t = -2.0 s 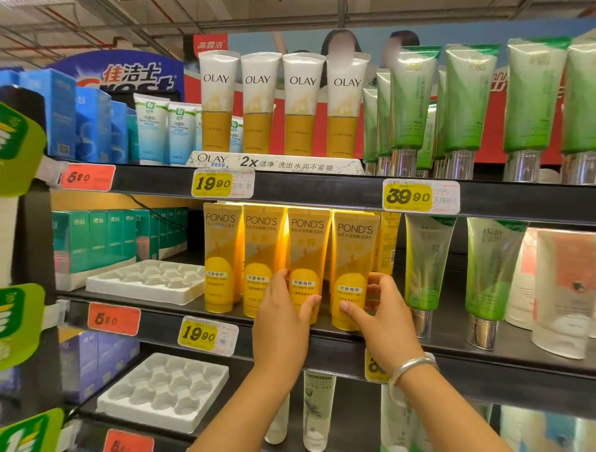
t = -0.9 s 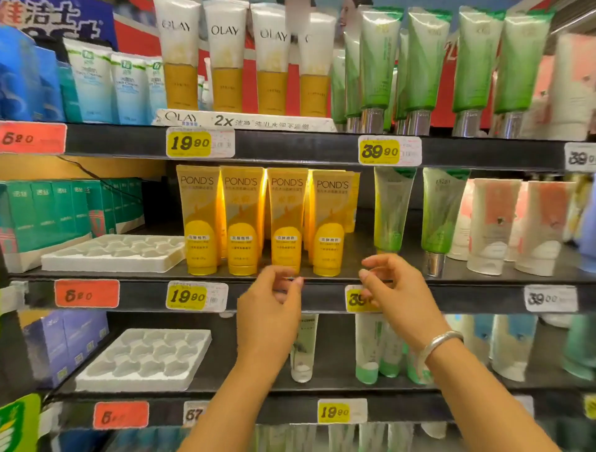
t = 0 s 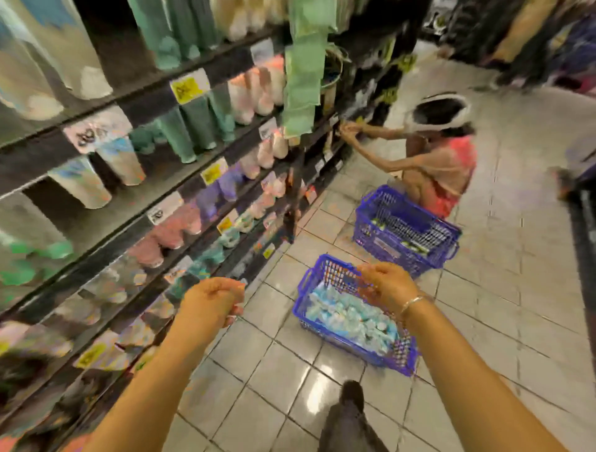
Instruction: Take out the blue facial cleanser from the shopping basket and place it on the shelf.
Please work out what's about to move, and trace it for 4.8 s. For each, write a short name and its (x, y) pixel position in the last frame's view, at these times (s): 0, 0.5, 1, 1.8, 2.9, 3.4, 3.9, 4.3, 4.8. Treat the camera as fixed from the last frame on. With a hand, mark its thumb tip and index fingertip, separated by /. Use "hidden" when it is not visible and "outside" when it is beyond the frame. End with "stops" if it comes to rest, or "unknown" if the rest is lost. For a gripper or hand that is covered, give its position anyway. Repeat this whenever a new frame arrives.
blue and white cleanser tube: hidden hidden hidden (340, 324) (349, 284) (336, 231) (269, 209) (110, 276) hidden
blue and white cleanser tube: hidden hidden (363, 321) (361, 335) (377, 281) (373, 234) (325, 176) (229, 166) hidden
left hand: (240, 292)/(243, 294) (356, 274)/(355, 279) (346, 314)/(347, 315) (348, 341)/(338, 327) (350, 291)/(349, 287) (342, 234)/(341, 237) (275, 214)/(273, 214) (107, 285)/(130, 260) unknown
right hand: (359, 272)/(358, 274) (419, 302)/(420, 299) (381, 336)/(378, 334) (361, 346)/(365, 346) (385, 286)/(384, 282) (377, 217)/(364, 224) (322, 155)/(309, 161) (217, 136)/(201, 156) unknown

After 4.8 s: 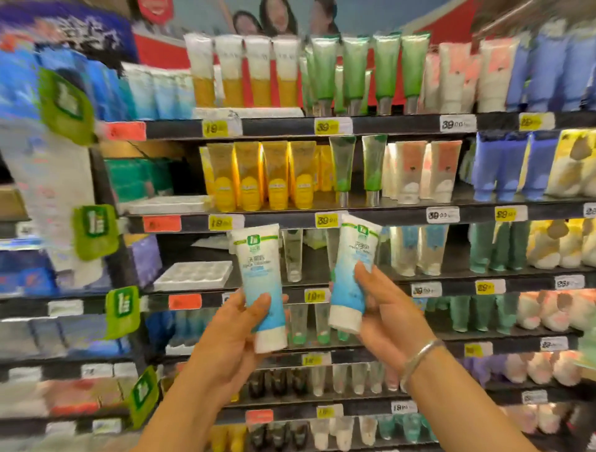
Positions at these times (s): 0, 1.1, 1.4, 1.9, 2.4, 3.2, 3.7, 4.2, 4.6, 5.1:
blue and white cleanser tube: (263, 287) (130, 90) (130, 77) (141, 88) (149, 90) (157, 92) (157, 93) (146, 87) (135, 94) (112, 110)
blue and white cleanser tube: (352, 273) (202, 100) (170, 65) (173, 90) (186, 95) (191, 96) (194, 97) (185, 94) stops
left hand: (269, 302)/(277, 289) (139, 105)/(145, 98) (146, 84)/(144, 80) (158, 99)/(156, 93) (165, 102)/(159, 100) (173, 108)/(159, 102) (174, 108)/(161, 102) (155, 95)/(150, 90) (137, 73)/(135, 68) (226, 211)/(224, 207)
right hand: (356, 268)/(341, 258) (195, 94)/(187, 86) (155, 58)/(154, 50) (162, 87)/(170, 80) (176, 97)/(186, 89) (189, 101)/(201, 89) (193, 86)/(207, 96) (181, 104)/(193, 94) (172, 97)/(176, 96) (263, 228)/(263, 233)

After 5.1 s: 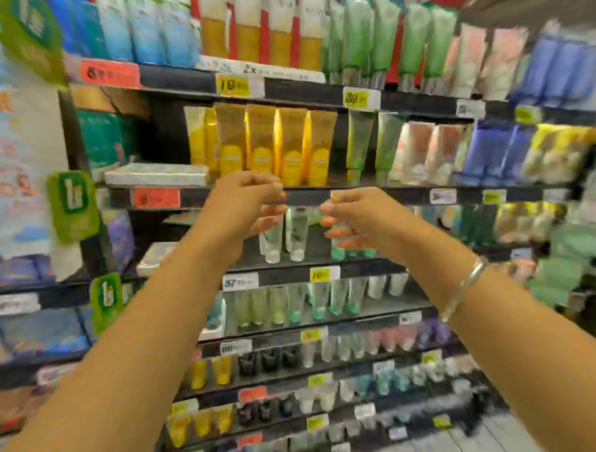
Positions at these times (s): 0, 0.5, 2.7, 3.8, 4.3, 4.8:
blue and white cleanser tube: hidden hidden outside outside (500, 390) (459, 317)
blue and white cleanser tube: hidden hidden outside outside (550, 419) (510, 323)
left hand: (282, 186)/(283, 181) (469, 373)/(475, 369) outside outside (503, 389)/(506, 399) (455, 310)/(465, 320)
right hand: (320, 206)/(321, 212) (566, 402)/(559, 405) outside outside (540, 415)/(531, 413) (507, 329)/(491, 320)

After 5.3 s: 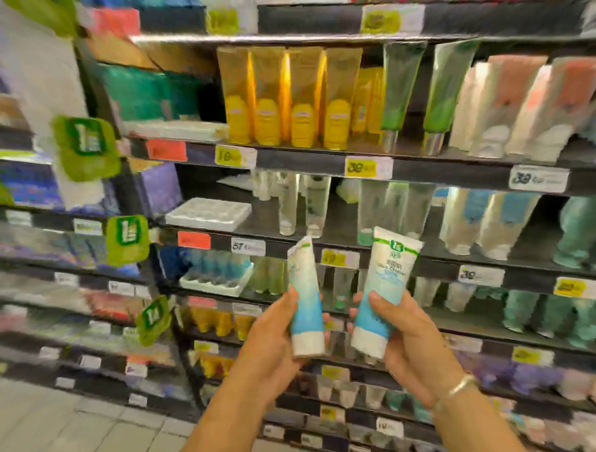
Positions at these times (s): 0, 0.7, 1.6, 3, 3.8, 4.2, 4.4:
blue and white cleanser tube: (304, 296) (163, 264) (175, 213) (188, 201) (192, 186) stops
blue and white cleanser tube: (385, 292) (208, 246) (208, 186) hidden (209, 185) stops
left hand: (300, 293)/(320, 294) (144, 259)/(163, 253) (173, 201)/(178, 200) (180, 190)/(183, 190) (202, 211)/(202, 205) (188, 216)/(199, 214) (187, 215)/(199, 214)
right hand: (368, 303)/(358, 286) (201, 246)/(206, 238) (208, 179)/(205, 181) (203, 186)/(207, 187) (209, 192)/(211, 181) (205, 188)/(210, 182) (203, 190)/(213, 181)

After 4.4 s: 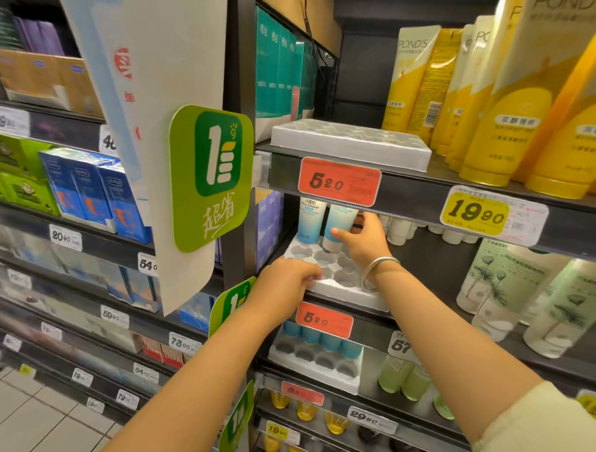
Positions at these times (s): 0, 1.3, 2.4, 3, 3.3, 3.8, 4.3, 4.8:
left hand: (310, 274)/(323, 271) (333, 274)/(343, 271) unknown
right hand: (329, 229)/(341, 214) (370, 239)/(373, 234) unknown

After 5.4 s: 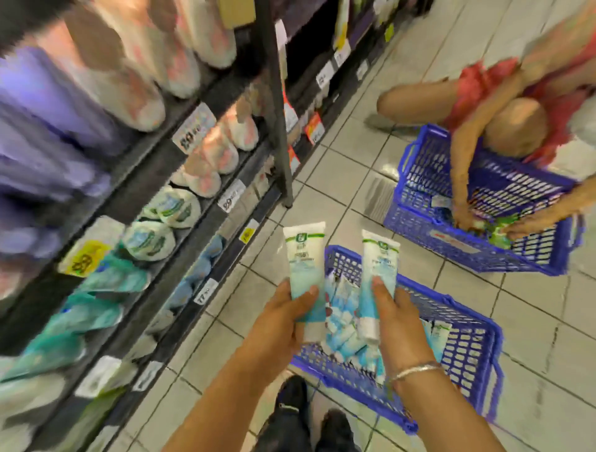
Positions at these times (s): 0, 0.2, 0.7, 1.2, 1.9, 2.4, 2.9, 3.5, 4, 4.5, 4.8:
blue and white cleanser tube: (306, 280) (203, 302) hidden hidden hidden hidden hidden hidden hidden hidden hidden
blue and white cleanser tube: (377, 284) (345, 285) hidden hidden hidden hidden hidden hidden hidden hidden hidden
left hand: (317, 296)/(323, 280) (228, 335)/(236, 279) unknown
right hand: (375, 275)/(372, 281) (340, 278)/(335, 273) unknown

